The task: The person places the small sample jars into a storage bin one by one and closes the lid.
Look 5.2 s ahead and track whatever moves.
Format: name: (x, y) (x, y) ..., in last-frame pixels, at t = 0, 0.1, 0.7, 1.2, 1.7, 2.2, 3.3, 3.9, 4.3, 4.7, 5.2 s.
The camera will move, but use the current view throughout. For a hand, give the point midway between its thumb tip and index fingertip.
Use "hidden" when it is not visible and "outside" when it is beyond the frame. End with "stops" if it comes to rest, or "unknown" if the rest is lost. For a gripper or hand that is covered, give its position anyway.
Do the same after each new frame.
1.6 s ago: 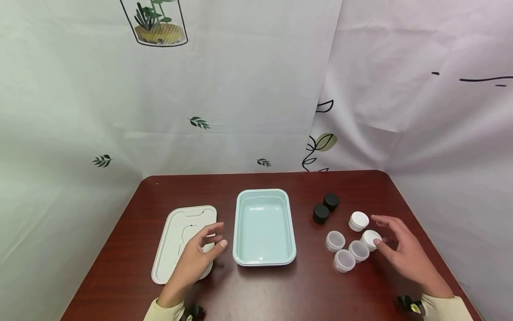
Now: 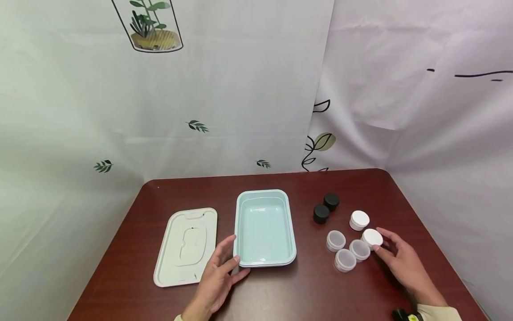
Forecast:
small white jar: (371, 239) (371, 239) (376, 237) (378, 222) (342, 206) (291, 200) (252, 208) stops
right hand: (374, 239) (373, 239) (381, 238) (385, 223) (344, 206) (291, 199) (250, 209) (248, 213) (250, 214) (250, 211) (251, 206)

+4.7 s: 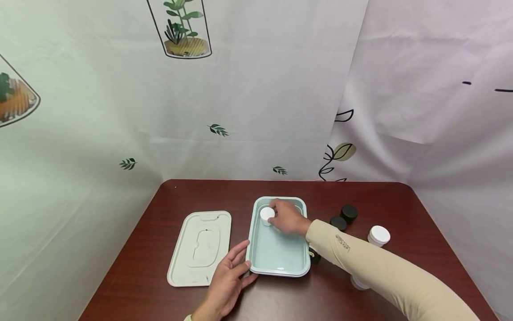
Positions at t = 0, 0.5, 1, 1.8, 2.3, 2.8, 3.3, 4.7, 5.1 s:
small white jar: (378, 236) (378, 236) (378, 236) (378, 236) (378, 235) (375, 235) (377, 231) (301, 218) (281, 217)
right hand: (265, 217) (267, 212) (288, 203) (382, 219) (384, 234) (377, 236) (379, 231) (299, 220) (279, 220)

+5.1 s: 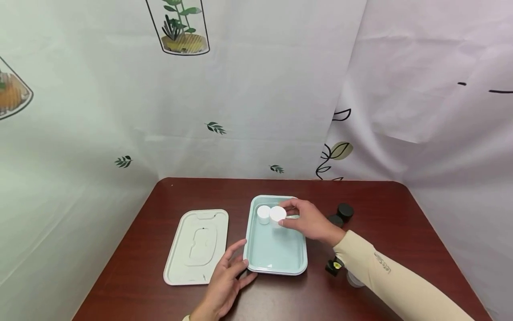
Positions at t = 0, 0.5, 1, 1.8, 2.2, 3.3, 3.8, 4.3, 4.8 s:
small white jar: (278, 216) (264, 223) (262, 226) stops
right hand: (276, 218) (262, 225) (260, 229) (260, 230) (263, 223) (332, 216) (367, 243) (374, 263) (376, 266)

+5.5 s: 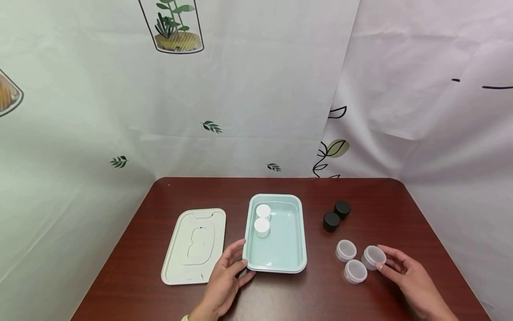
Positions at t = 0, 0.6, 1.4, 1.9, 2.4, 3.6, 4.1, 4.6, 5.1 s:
small clear jar: (374, 258) (367, 243) (322, 220) (293, 225) (271, 236) (259, 239) (260, 240) stops
right hand: (376, 257) (369, 242) (322, 220) (292, 227) (268, 237) (257, 242) (259, 243) (260, 244) (264, 237)

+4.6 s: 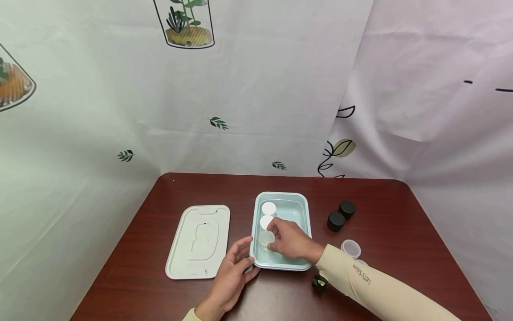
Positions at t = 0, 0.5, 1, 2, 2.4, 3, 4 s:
right hand: (264, 242) (269, 235) (308, 204) (349, 206) (347, 209) (347, 207) (351, 204)

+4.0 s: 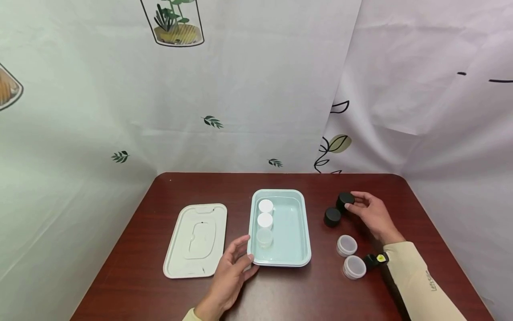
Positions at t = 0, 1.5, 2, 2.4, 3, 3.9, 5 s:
small black jar: (345, 202) (290, 217) (274, 241) (271, 246) (268, 250) (265, 252) (269, 252)
right hand: (347, 200) (290, 218) (273, 243) (269, 250) (268, 255) (265, 256) (297, 228)

